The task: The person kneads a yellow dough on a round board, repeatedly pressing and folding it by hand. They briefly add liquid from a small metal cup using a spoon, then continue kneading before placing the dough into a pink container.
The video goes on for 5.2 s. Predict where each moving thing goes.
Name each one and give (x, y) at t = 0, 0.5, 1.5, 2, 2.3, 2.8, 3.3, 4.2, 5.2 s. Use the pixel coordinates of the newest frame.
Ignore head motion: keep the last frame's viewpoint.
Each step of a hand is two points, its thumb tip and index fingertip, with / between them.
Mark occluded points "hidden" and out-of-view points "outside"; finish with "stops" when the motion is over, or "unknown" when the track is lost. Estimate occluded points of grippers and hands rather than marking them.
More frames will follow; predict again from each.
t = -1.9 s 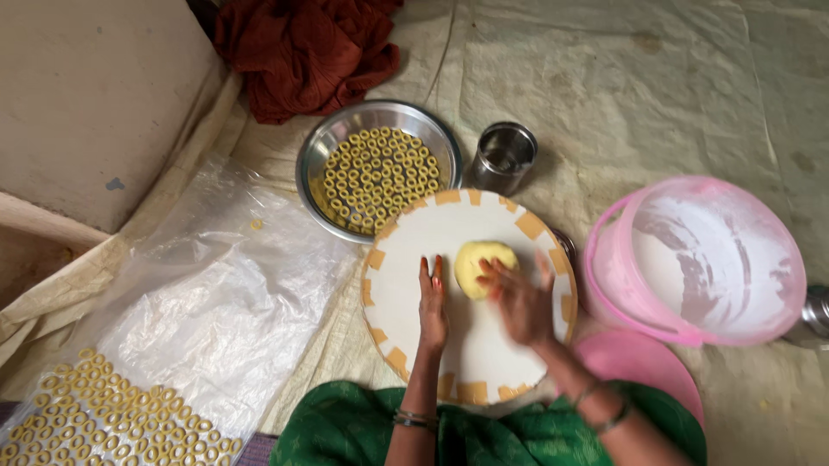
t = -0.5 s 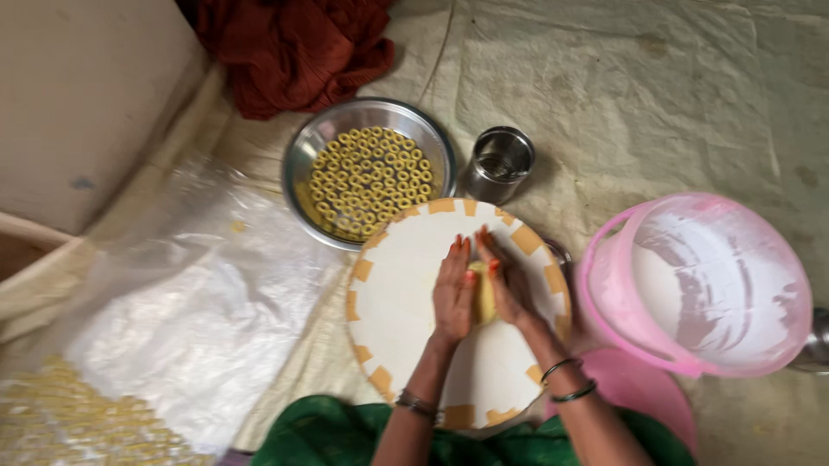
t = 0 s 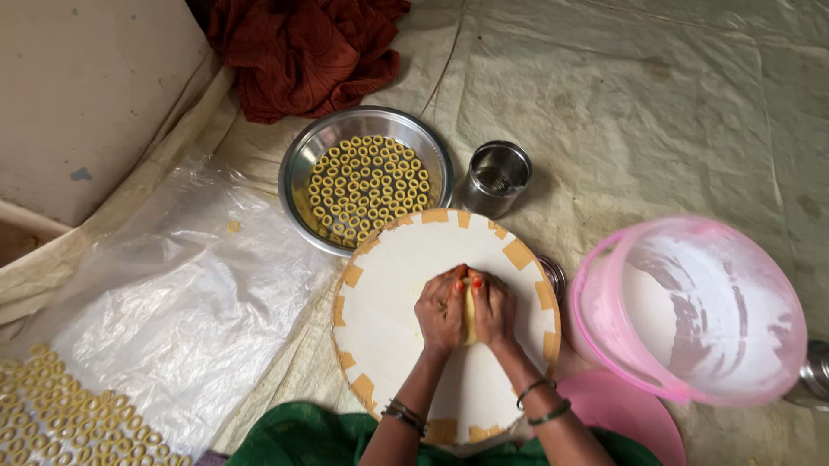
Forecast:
large yellow dough ball: (468, 311) (454, 294) (526, 280) (696, 430) outside (655, 430) (654, 406) (621, 324) (647, 332)
pink plastic flour bucket: (689, 311) (689, 311) (689, 311) (689, 311) (695, 287) (698, 209) stops
pink plastic plate: (615, 425) (615, 425) (615, 425) (615, 425) (615, 425) (586, 394) (606, 350) (619, 340) (619, 340)
left hand: (457, 281)/(462, 266) (431, 276)/(403, 250) (464, 388)/(428, 293) (598, 330)/(593, 336) (660, 320)/(622, 321) (574, 354)/(561, 331) (572, 313)/(559, 305) (468, 353)/(419, 288) (359, 282)/(358, 272)
right hand: (476, 274)/(467, 268) (496, 319)/(515, 282) (586, 310)/(564, 270) outside/(765, 445) outside outside/(709, 448) (720, 447)/(703, 417) (638, 316)/(633, 300) (469, 334)/(457, 313)

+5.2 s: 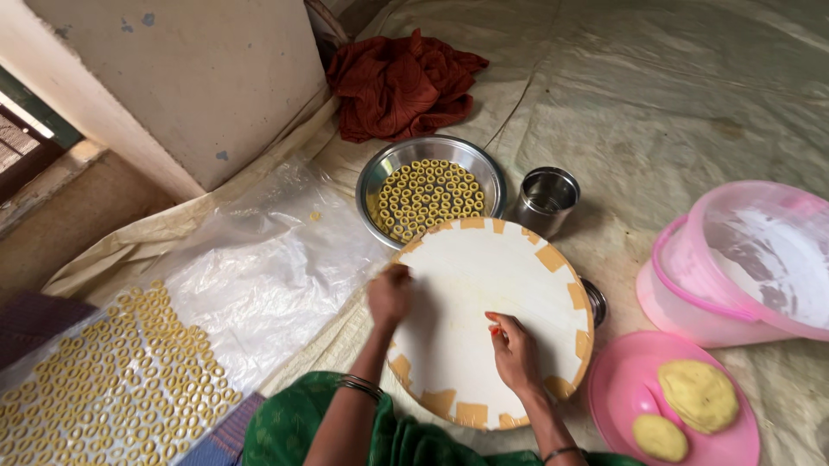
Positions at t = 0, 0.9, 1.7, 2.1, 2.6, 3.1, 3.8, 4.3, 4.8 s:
steel basin of dough rings: (430, 193) (422, 189) (404, 197) (486, 289) (487, 304) (499, 302) (508, 297) stops
left hand: (407, 276)/(408, 269) (375, 221)/(374, 230) (348, 251)/(343, 262) (408, 331)/(406, 344) (415, 348)/(417, 354) (432, 329)/(398, 304) (482, 294)/(491, 282) (490, 299)/(493, 297) (510, 295)/(502, 281)
right hand: (497, 333)/(488, 313) (503, 325)/(492, 323) (526, 300)/(525, 283) (605, 311)/(612, 299) (592, 311)/(596, 299) (579, 307)/(578, 296) (572, 306)/(570, 296) stops

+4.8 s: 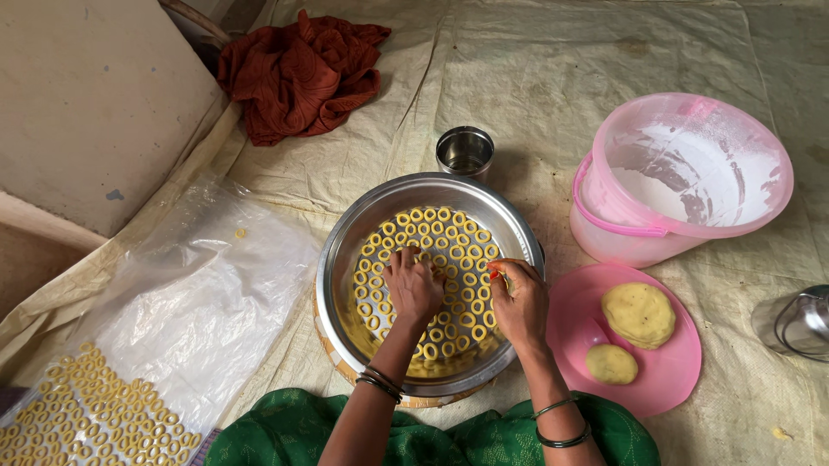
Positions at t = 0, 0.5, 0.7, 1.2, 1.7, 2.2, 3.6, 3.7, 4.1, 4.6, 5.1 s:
left hand: (443, 276)/(433, 263) (436, 285)/(434, 276) (419, 280)/(422, 269) (422, 263)/(424, 255) (415, 268)/(421, 259) (434, 270)/(439, 255) (448, 276)/(452, 270) (443, 286)/(451, 277) (453, 294)/(444, 286) (448, 297)/(450, 292) (441, 304)/(444, 294)

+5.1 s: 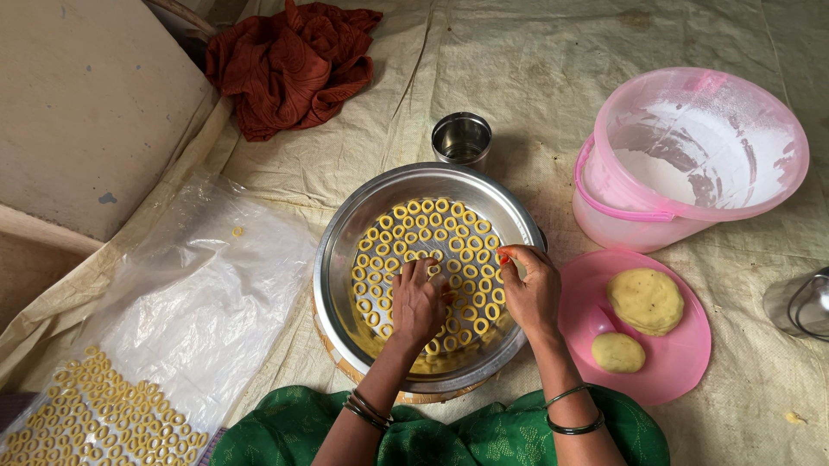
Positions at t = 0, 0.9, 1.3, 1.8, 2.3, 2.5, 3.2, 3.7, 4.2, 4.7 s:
left hand: (443, 295)/(446, 285) (451, 297)/(438, 283) (428, 296)/(426, 287) (429, 296)/(423, 278) (414, 297)/(419, 285) (405, 298)/(418, 283) (410, 298)/(413, 288) (413, 296)/(419, 286) (396, 294)/(412, 284) (398, 299)/(421, 281)

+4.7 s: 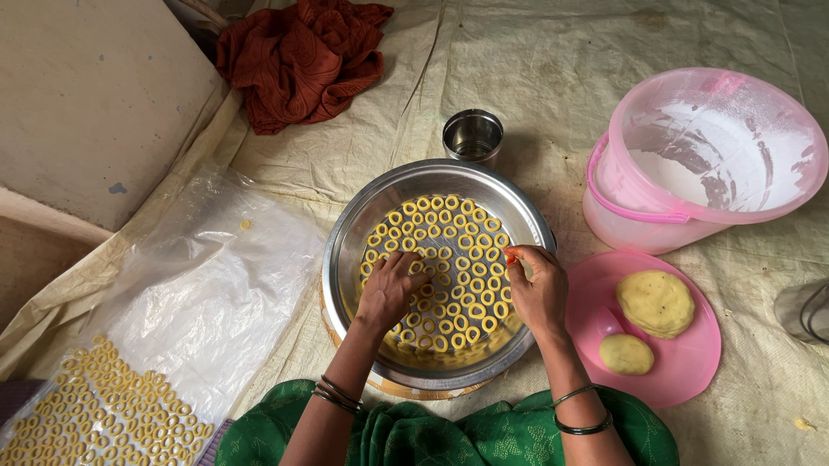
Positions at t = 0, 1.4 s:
left hand: (405, 293)/(429, 277) (406, 292)/(412, 282)

